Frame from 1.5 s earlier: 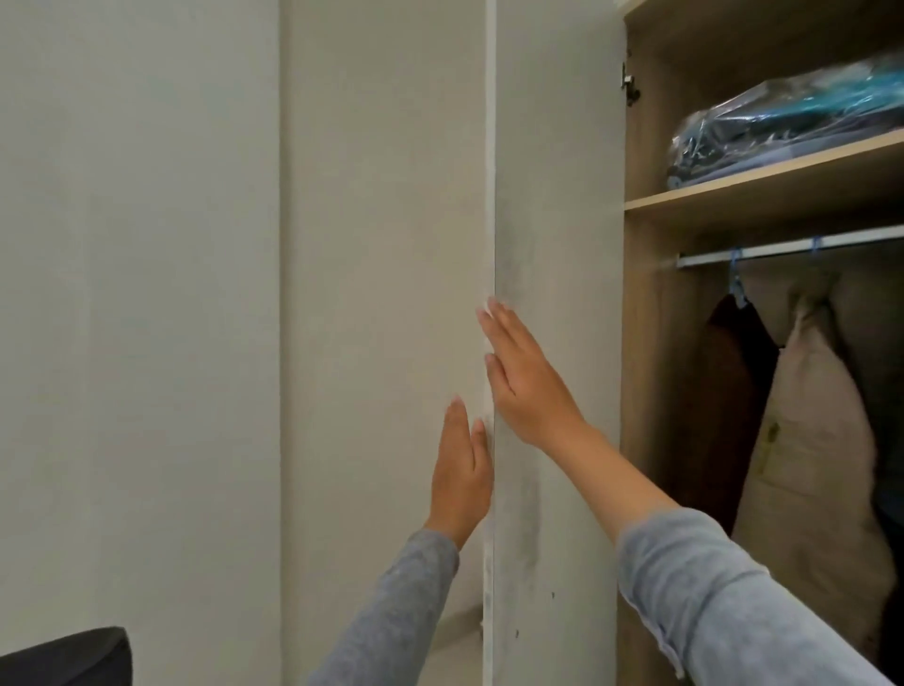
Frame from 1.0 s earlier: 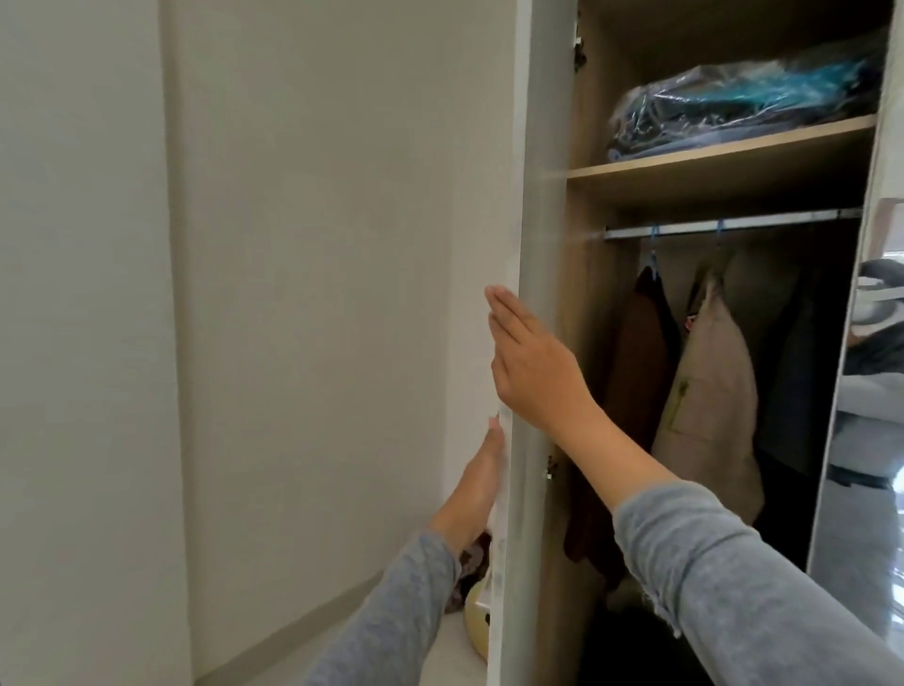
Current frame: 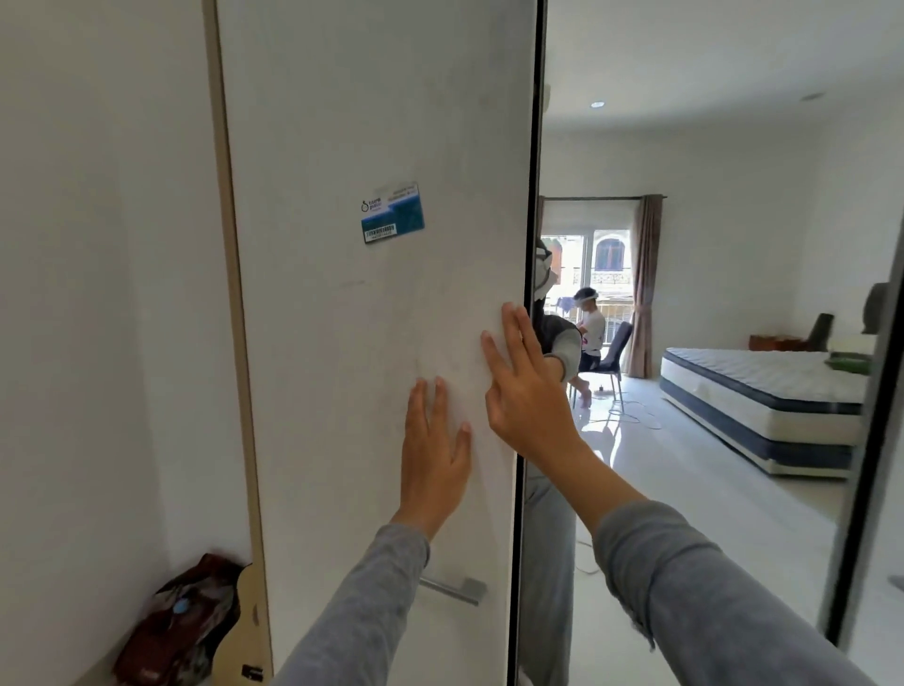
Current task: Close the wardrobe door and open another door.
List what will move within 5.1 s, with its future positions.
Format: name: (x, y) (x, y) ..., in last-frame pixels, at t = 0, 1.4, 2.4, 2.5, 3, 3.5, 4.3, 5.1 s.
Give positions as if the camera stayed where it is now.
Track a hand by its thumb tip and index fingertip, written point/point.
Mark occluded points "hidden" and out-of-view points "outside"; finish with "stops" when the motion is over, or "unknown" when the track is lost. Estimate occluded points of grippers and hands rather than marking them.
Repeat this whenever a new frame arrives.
white wardrobe door with blue sticker: (381, 410) (396, 402) (405, 418) stops
plain white wardrobe door: (883, 566) (883, 566) (883, 566) (883, 566) (883, 566) outside outside hidden
left hand: (465, 420)/(436, 378) (466, 421)/(451, 382) (696, 542)/(661, 489) (774, 535)/(734, 482) outside outside outside outside
right hand: (501, 382)/(489, 338) (486, 374)/(511, 335) (799, 554)/(794, 499) (899, 567)/(878, 506) outside outside outside outside

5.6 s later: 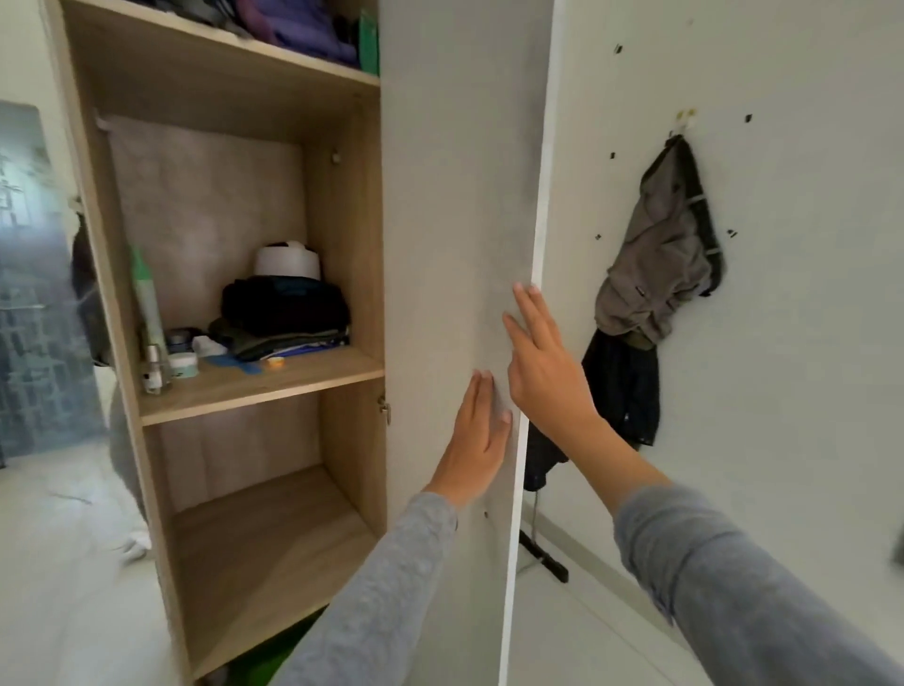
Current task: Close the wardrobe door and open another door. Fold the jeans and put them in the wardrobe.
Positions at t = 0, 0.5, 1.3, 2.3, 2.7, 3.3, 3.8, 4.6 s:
plain white wardrobe door: (459, 325) (491, 327) (507, 330) (428, 538) hidden hidden hidden hidden
left hand: (510, 410)/(486, 370) (568, 413)/(541, 370) (566, 407)/(539, 367) outside unknown
right hand: (523, 355)/(510, 319) (591, 395)/(572, 361) (578, 376)/(562, 336) (140, 685)/(128, 667) unknown

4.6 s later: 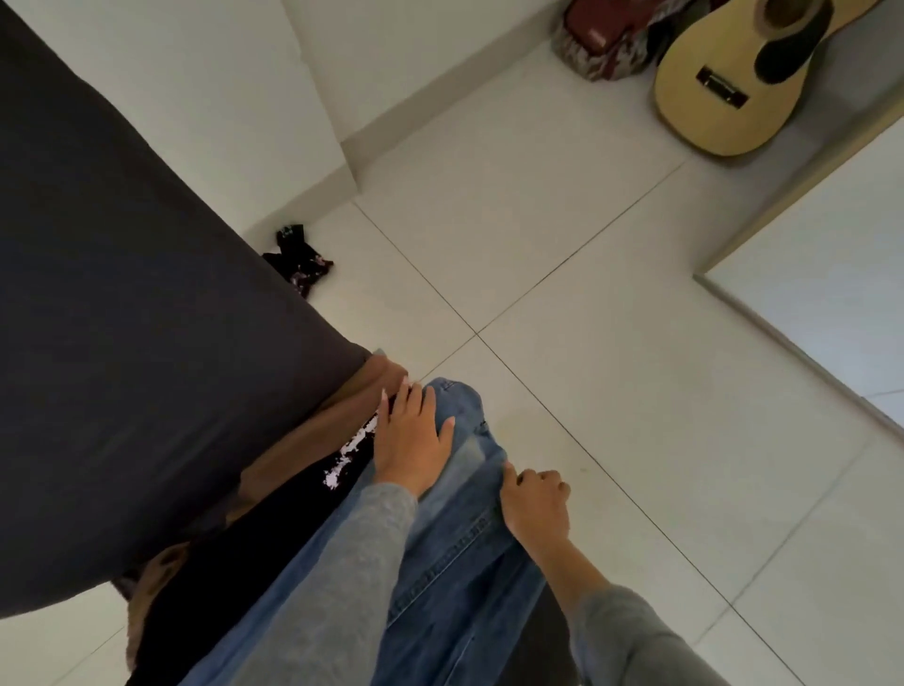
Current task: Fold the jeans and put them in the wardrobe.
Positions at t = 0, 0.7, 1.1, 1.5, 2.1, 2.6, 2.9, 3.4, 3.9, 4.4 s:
blue jeans: (438, 559) (463, 535) (432, 563) hidden hidden hidden hidden hidden hidden hidden
left hand: (450, 412)/(426, 380) (446, 376)/(441, 365) (411, 312)/(439, 354) unknown
right hand: (508, 467)/(518, 480) (514, 451)/(522, 457) (588, 364)/(535, 376) unknown

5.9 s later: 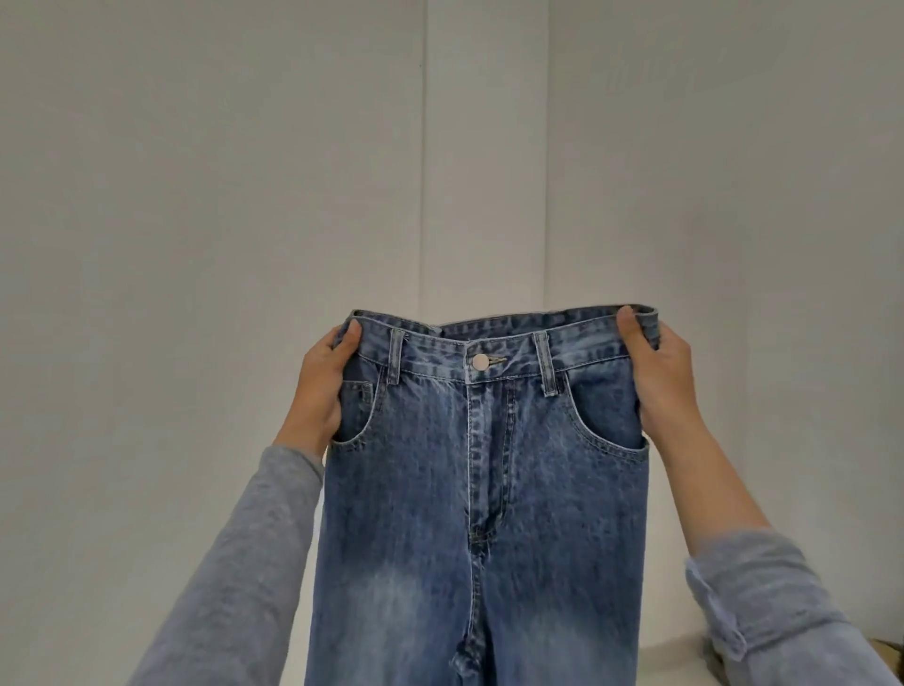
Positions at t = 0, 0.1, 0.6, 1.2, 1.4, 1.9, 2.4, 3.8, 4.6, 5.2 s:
blue jeans: (480, 573) (485, 537) (494, 556) (504, 575) (506, 581) (471, 550) (412, 550) (418, 571) (442, 568) (468, 620)
left hand: (359, 323)/(374, 327) (341, 276)/(375, 276) unknown
right hand: (622, 305)/(616, 328) (663, 244)/(619, 266) unknown

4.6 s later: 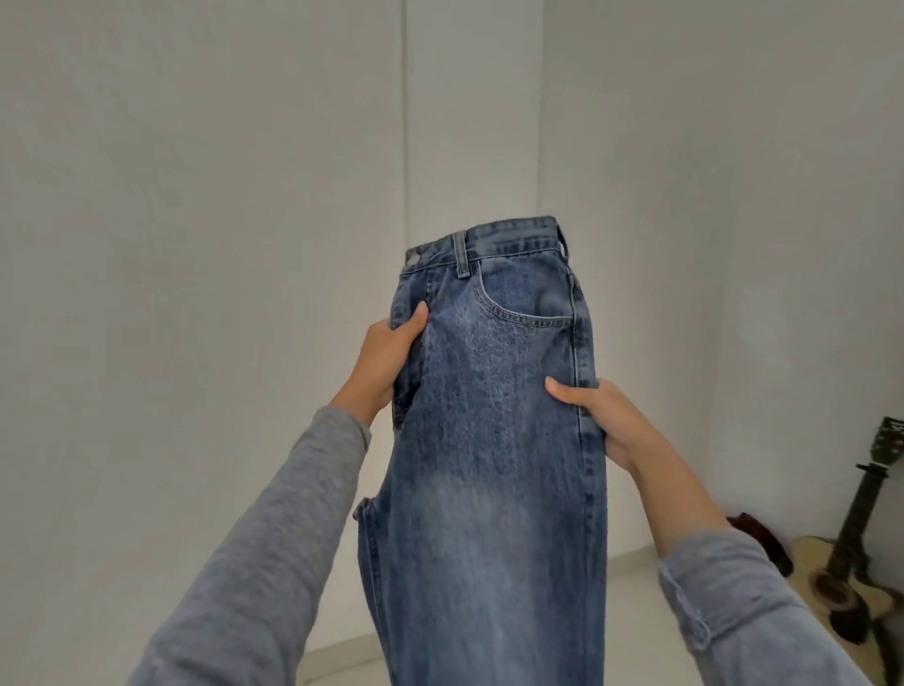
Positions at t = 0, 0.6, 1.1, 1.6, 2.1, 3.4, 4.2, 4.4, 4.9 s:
blue jeans: (487, 509) (515, 557) (530, 640) (562, 629) (538, 654) outside (530, 627) (525, 635) (525, 624)
left hand: (432, 305)/(442, 322) (458, 424)/(477, 438) (474, 547)/(474, 582) (503, 497)/(508, 502) (463, 483)/(471, 486) (482, 511)/(488, 510) (495, 476)/(497, 473) (490, 477)/(492, 473) (482, 474)/(483, 473)
right hand: (538, 386)/(530, 387) (578, 360)/(578, 383) (581, 461)/(585, 477) (634, 489)/(624, 493) (637, 529)/(627, 526) (688, 576)/(705, 597) (669, 598)/(686, 638) (668, 606)/(677, 647) (650, 609)/(668, 622)

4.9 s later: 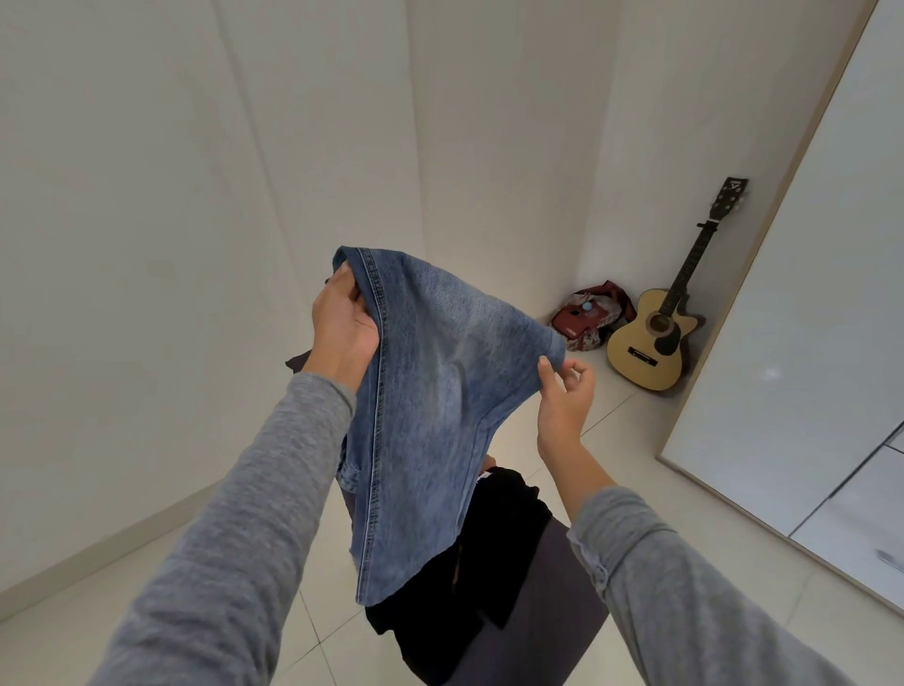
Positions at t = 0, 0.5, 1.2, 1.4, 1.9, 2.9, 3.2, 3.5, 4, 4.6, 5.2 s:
blue jeans: (431, 396) (423, 391) (450, 380) (477, 389) (484, 408) (511, 429) (503, 439) (499, 422) (527, 411) (531, 386) (481, 429)
left hand: (365, 264)/(365, 262) (352, 259)/(357, 257) (334, 230)/(337, 240) (353, 258)/(355, 263) (362, 279)/(354, 285) (434, 296)/(433, 302) (425, 307)/(411, 318) (415, 309)/(420, 320) (454, 317)/(450, 312) (493, 328)/(498, 300) (484, 344)/(469, 336)
right hand: (541, 359)/(555, 366) (549, 334)/(550, 350) (576, 277)/(564, 281) (563, 274)/(549, 288) (610, 246)/(583, 262) (606, 302)/(593, 290) (613, 320)/(609, 336) (600, 355)/(613, 339) (625, 341)/(646, 331) (603, 351)/(621, 328) (580, 411)/(584, 421)

